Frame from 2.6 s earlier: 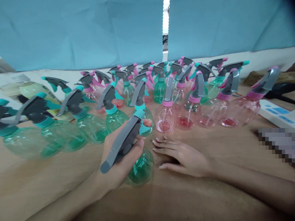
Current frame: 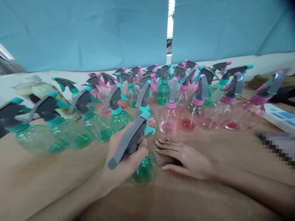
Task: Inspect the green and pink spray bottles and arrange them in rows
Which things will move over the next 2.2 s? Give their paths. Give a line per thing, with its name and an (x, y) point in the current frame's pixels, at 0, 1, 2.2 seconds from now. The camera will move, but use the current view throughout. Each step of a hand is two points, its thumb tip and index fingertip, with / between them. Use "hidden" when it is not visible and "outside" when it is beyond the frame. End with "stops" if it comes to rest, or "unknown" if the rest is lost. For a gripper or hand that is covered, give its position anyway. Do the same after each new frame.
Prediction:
green spray bottle with grey trigger head: (140, 153) (138, 156) outside
left hand: (147, 141)/(153, 128) (147, 156)/(142, 136) outside/(7, 208)
right hand: (165, 171)/(154, 150) (164, 171)/(154, 150) (66, 186)/(71, 170)

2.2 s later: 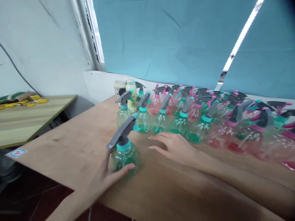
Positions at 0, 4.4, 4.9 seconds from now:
green spray bottle with grey trigger head: (124, 152) (176, 109) (176, 109)
green spray bottle with grey trigger head: (124, 112) (209, 153) (209, 155)
right hand: (152, 147)/(150, 139) (212, 167)/(207, 144) (211, 168)/(209, 149)

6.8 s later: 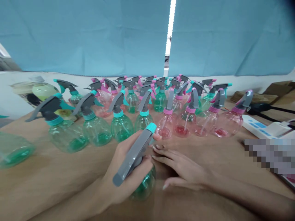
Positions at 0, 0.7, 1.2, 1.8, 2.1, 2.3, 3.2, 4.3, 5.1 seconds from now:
green spray bottle with grey trigger head: (140, 169) (140, 168) (138, 167) (139, 166) (139, 166) (139, 166) (139, 165) (140, 161) (141, 160)
left hand: (150, 157)/(159, 142) (147, 160)/(154, 154) (147, 156)/(158, 138) (148, 153)/(158, 136) (150, 151)/(157, 136) (150, 150)/(156, 138) (148, 154)/(156, 144) (147, 148)/(152, 132) (147, 147)/(151, 134)
right hand: (161, 191)/(153, 157) (162, 189)/(152, 156) (162, 187)/(153, 157) (162, 179)/(152, 157) unknown

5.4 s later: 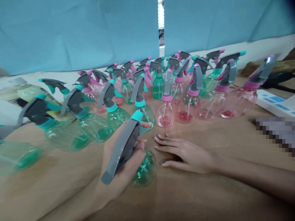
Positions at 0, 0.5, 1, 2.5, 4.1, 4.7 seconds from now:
left hand: (142, 141)/(147, 130) (141, 141)/(145, 138) (142, 145)/(145, 141) (141, 142)/(146, 127) (141, 146)/(149, 133) (142, 147)/(144, 146)

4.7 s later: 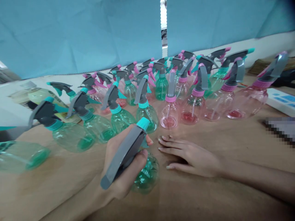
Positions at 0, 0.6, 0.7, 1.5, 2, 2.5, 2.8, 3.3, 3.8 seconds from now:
left hand: (147, 149)/(148, 148) (148, 145)/(155, 129) (149, 145)/(156, 129) (142, 143)/(152, 130) (144, 145)/(150, 131) (144, 147)/(150, 141) (147, 150)/(149, 146) (149, 144)/(154, 132) (152, 166)/(142, 135)

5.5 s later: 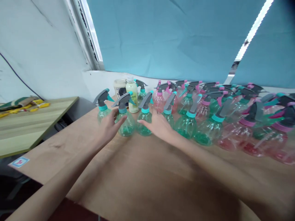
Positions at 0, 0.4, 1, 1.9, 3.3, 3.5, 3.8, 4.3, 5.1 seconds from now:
green spray bottle with grey trigger head: (145, 118) (145, 119) (153, 143) (226, 157) (230, 150) (233, 149) (230, 150) (232, 150) (235, 149)
right hand: (140, 120)/(151, 105) (138, 122)/(148, 111) (148, 151)/(155, 134) (224, 190)/(209, 147) (233, 188)/(214, 156) stops

